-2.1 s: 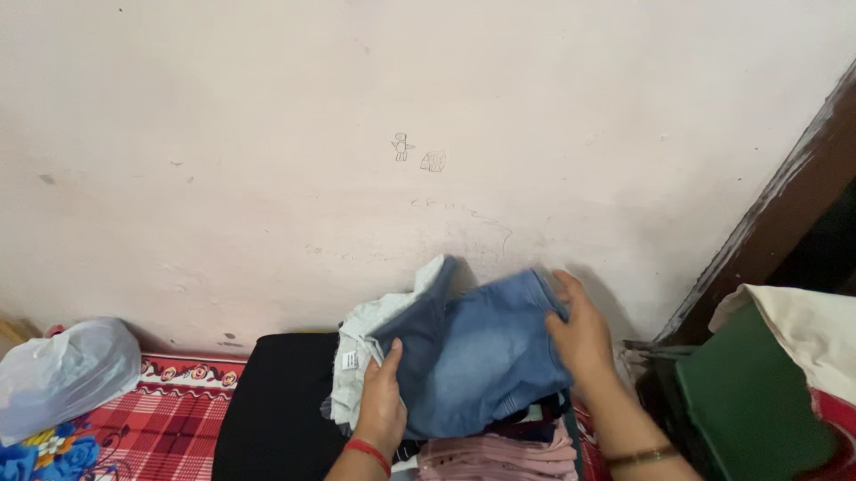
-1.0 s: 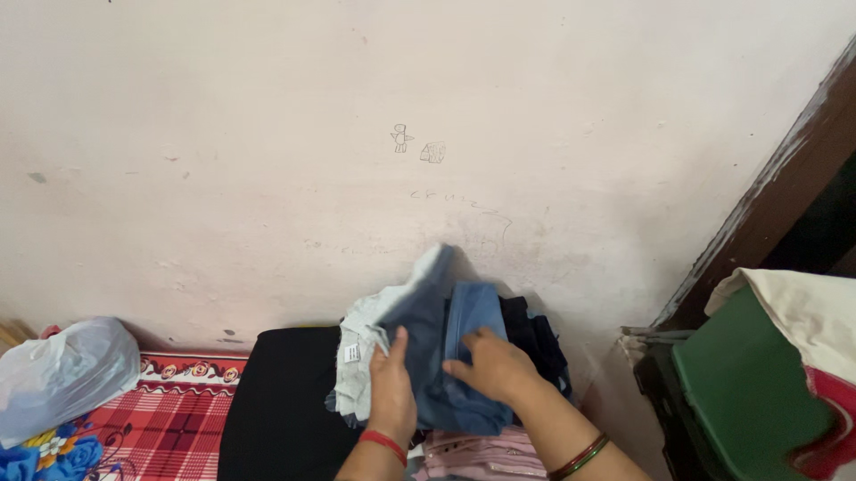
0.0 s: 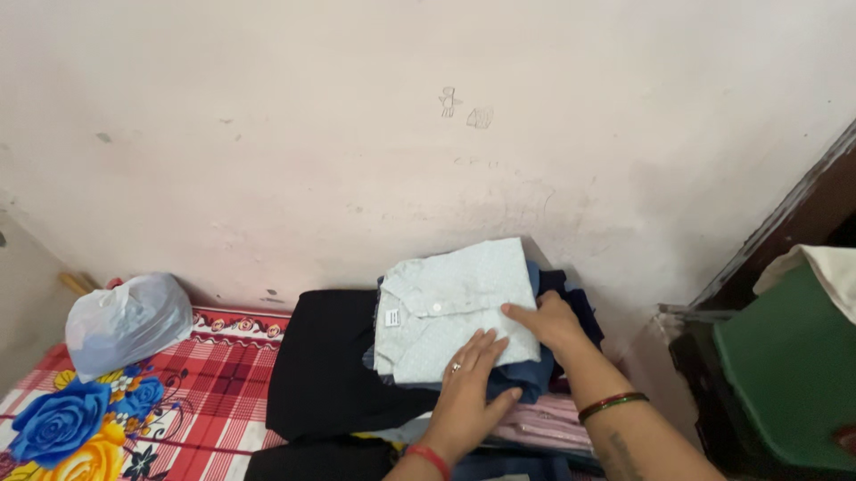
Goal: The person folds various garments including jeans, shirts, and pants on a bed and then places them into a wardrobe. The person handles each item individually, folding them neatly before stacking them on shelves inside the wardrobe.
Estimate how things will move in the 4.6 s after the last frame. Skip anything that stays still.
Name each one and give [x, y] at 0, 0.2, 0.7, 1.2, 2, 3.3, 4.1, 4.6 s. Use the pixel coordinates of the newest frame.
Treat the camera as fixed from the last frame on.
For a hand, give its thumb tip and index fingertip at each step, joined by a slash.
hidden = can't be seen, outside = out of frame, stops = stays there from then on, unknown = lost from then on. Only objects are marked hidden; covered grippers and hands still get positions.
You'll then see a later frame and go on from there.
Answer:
pale grey button shirt: [457, 310] [452, 314] [448, 303] [358, 268] [328, 341] [318, 339] stops
blue jeans: [524, 374] [523, 371] [474, 366] [364, 324] [349, 394] stops
bundle of black, maroon and grey clothes: [572, 307] [572, 307] [572, 307] [572, 307] [572, 307] [492, 303] [486, 311] [476, 293]
left hand: [516, 397]/[502, 342] [515, 395]/[499, 338] [523, 422]/[511, 398] [286, 335]/[328, 313] [396, 386]/[404, 413] [508, 368]/[483, 315] [482, 310]/[484, 309] [493, 359]/[482, 331]
right hand: [506, 310]/[538, 308] [508, 301]/[518, 314] [502, 308]/[505, 288] [396, 269]/[397, 233] [389, 357]/[388, 318] [515, 317]/[519, 312] [549, 333]/[537, 340] [485, 315]/[492, 312]

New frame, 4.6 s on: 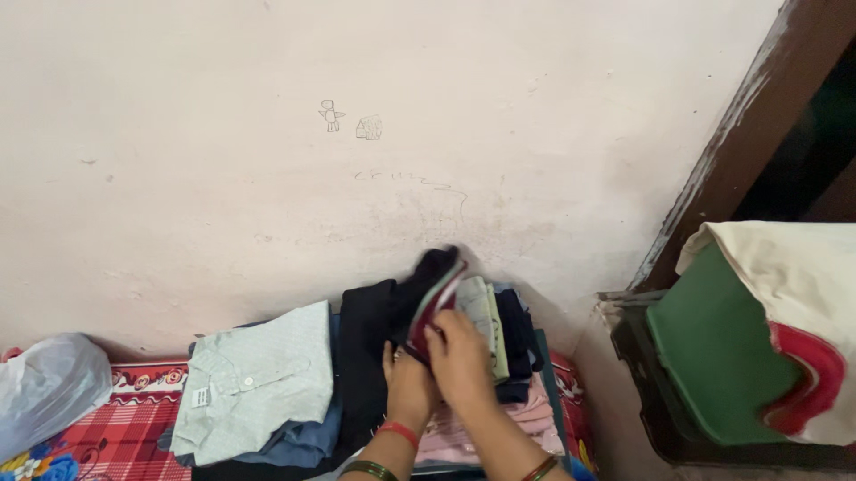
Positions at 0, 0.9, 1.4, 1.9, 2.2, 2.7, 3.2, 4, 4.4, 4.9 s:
bundle of black, maroon and grey clothes: [408, 314] [421, 317] [366, 286] [307, 321] [307, 323] [333, 325] [336, 324] [190, 344] [61, 400] outside
green Gucci T-shirt with navy garment: [488, 327] [488, 327] [488, 327] [450, 364] [447, 361] [425, 366] [439, 366] [289, 437] [33, 444] [150, 417]
left hand: [452, 369]/[437, 341] [460, 357]/[438, 336] [381, 306]/[361, 295] [315, 313]/[309, 305] [318, 318]/[310, 308] [342, 322]/[327, 312] [347, 328]/[333, 317] [216, 327]/[209, 314] [115, 382]/[117, 370] [42, 460]/[24, 453]
right hand: [431, 330]/[437, 325] [468, 325]/[476, 321] [545, 325]/[552, 312] [508, 345]/[556, 343] [513, 345]/[550, 342] [452, 357]/[468, 328] [475, 347]/[525, 324] [475, 244]/[497, 229] [331, 237]/[341, 204] [386, 335]/[406, 330]

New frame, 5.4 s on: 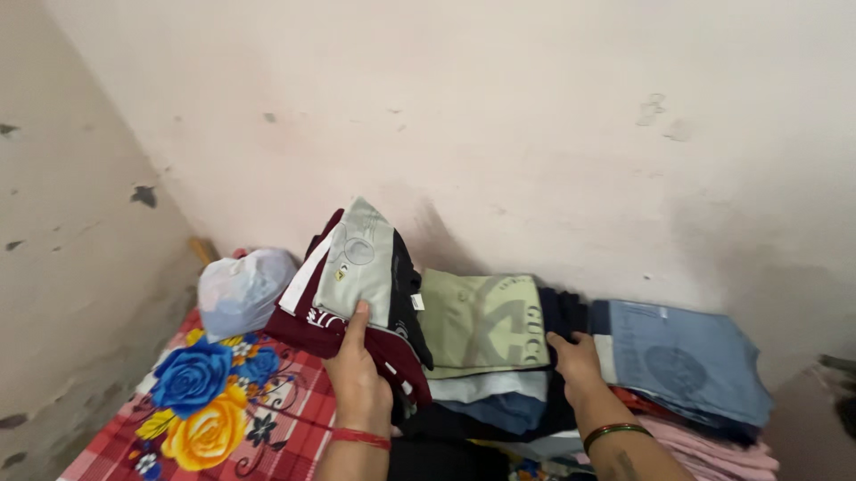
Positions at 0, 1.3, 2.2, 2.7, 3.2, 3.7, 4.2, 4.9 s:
bundle of black, maroon and grey clothes: [354, 297] [572, 327] [545, 319] [407, 311] [310, 319] [442, 288] [559, 325] [565, 326]
green Gucci T-shirt with navy garment: [484, 323] [499, 373] stops
blue printed T-shirt: [675, 361] [659, 358] [691, 350] [685, 305] [476, 310] [499, 326] stops
orange printed T-shirt: [642, 405] [642, 405] [642, 405] [642, 405] [642, 405] [642, 405] [673, 377] [670, 367]
left hand: [364, 306]/[343, 296] [528, 326]/[503, 306] [503, 322]/[480, 303] [403, 312]/[376, 295] [325, 326]/[291, 313] [426, 300]/[398, 281] [508, 330]/[483, 307] [509, 331]/[488, 307]
right hand: [550, 335]/[569, 334] [723, 403]/[710, 410] [688, 345]/[685, 335] [616, 236]/[613, 215] [523, 303]/[540, 299] [666, 355]/[689, 346] [684, 394]/[698, 406] [617, 396]/[619, 365]

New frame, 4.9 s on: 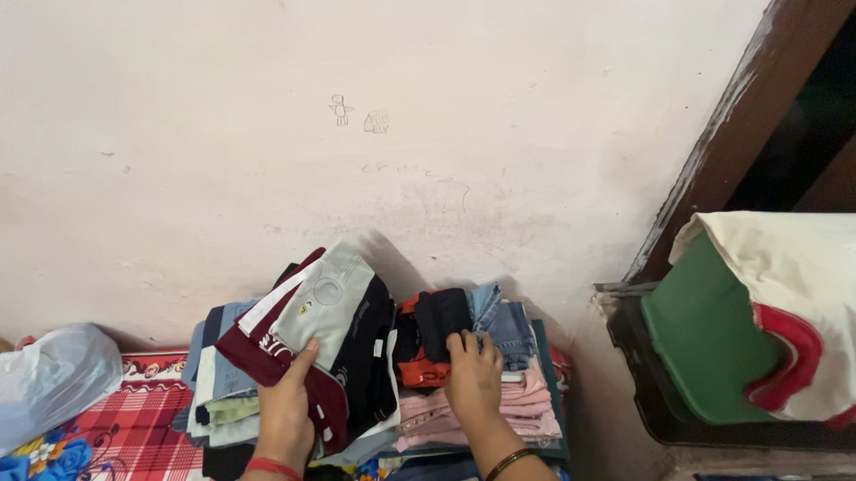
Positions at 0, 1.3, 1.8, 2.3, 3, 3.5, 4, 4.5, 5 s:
pale grey button shirt: [230, 432] [230, 432] [230, 432] [230, 432] [230, 432] [195, 428] [200, 414] [102, 459] hidden
blue jeans: [286, 447] [286, 447] [286, 447] [286, 447] [286, 447] [278, 438] [281, 432] [230, 462] outside
bundle of black, maroon and grey clothes: [318, 334] [478, 334] [464, 331] stops
green Gucci T-shirt with navy garment: [231, 409] [231, 409] [231, 409] [231, 409] [231, 409] [170, 419] [176, 403] [72, 447] hidden
blue printed T-shirt: [218, 361] [218, 361] [218, 361] [218, 361] [218, 361] [197, 358] [199, 349] [115, 375] outside
left hand: [313, 346]/[297, 326] [487, 410]/[484, 367] [371, 413]/[375, 399] [331, 426]/[334, 415] [251, 443]/[259, 450] [230, 433]/[270, 423] [216, 414]/[253, 416] [226, 412]/[236, 397] outside/[162, 467]
right hand: [458, 368]/[452, 339] [566, 341]/[566, 344] [480, 325]/[475, 316] [410, 372]/[415, 360] [377, 335]/[392, 353] [372, 335]/[386, 342] [372, 351]/[402, 343] [361, 363]/[382, 339] [307, 423]/[335, 359]

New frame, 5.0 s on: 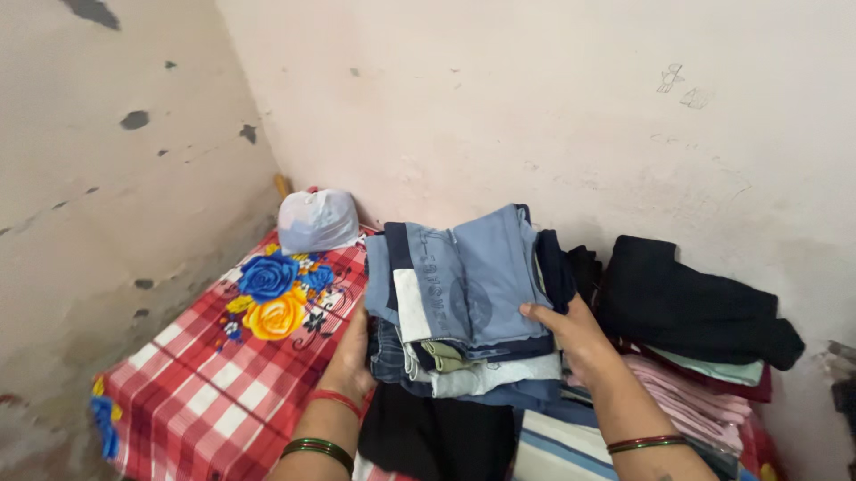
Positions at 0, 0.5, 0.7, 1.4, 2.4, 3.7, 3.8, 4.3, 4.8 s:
pale grey button shirt: [488, 378] outside outside outside hidden hidden hidden hidden hidden
blue jeans: [522, 395] outside outside outside hidden hidden hidden hidden hidden
green Gucci T-shirt with navy garment: [444, 355] [452, 472] outside outside hidden hidden hidden hidden hidden
blue printed T-shirt: [465, 283] [482, 352] [487, 398] outside outside hidden hidden outside outside
left hand: [367, 286]/[408, 295] [363, 329]/[419, 334] [361, 362]/[417, 363] [425, 468]/[486, 468] outside unknown
right hand: [525, 314]/[547, 282] [564, 375]/[576, 315] [572, 435]/[586, 372] outside unknown

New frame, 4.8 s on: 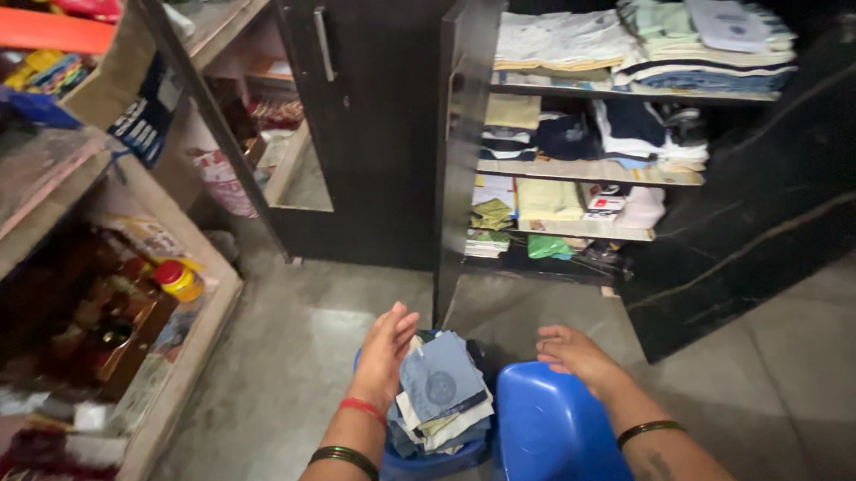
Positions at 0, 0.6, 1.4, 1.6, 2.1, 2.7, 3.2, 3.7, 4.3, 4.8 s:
black cabinet door: [461, 160] [461, 160] [461, 160] [438, 141] [448, 158] [445, 139] [443, 134] [446, 141] [433, 132] [429, 132]
left hand: [396, 307]/[405, 305] [424, 279]/[436, 279] [513, 160]/[496, 147] [524, 111]/[512, 81] [485, 56]/[465, 11] [477, 38]/[457, 13] [482, 42]/[464, 22] [487, 48]/[471, 27] [486, 62]/[470, 36] [486, 61]/[468, 36]
right hand: [542, 346]/[540, 334] [573, 324]/[572, 315] [557, 209]/[551, 210] [554, 164]/[544, 166] [552, 140]/[541, 142] [541, 133]/[530, 138] [540, 128]/[531, 131] [525, 143]/[513, 145] [494, 136]/[486, 137] [490, 143]/[485, 147]

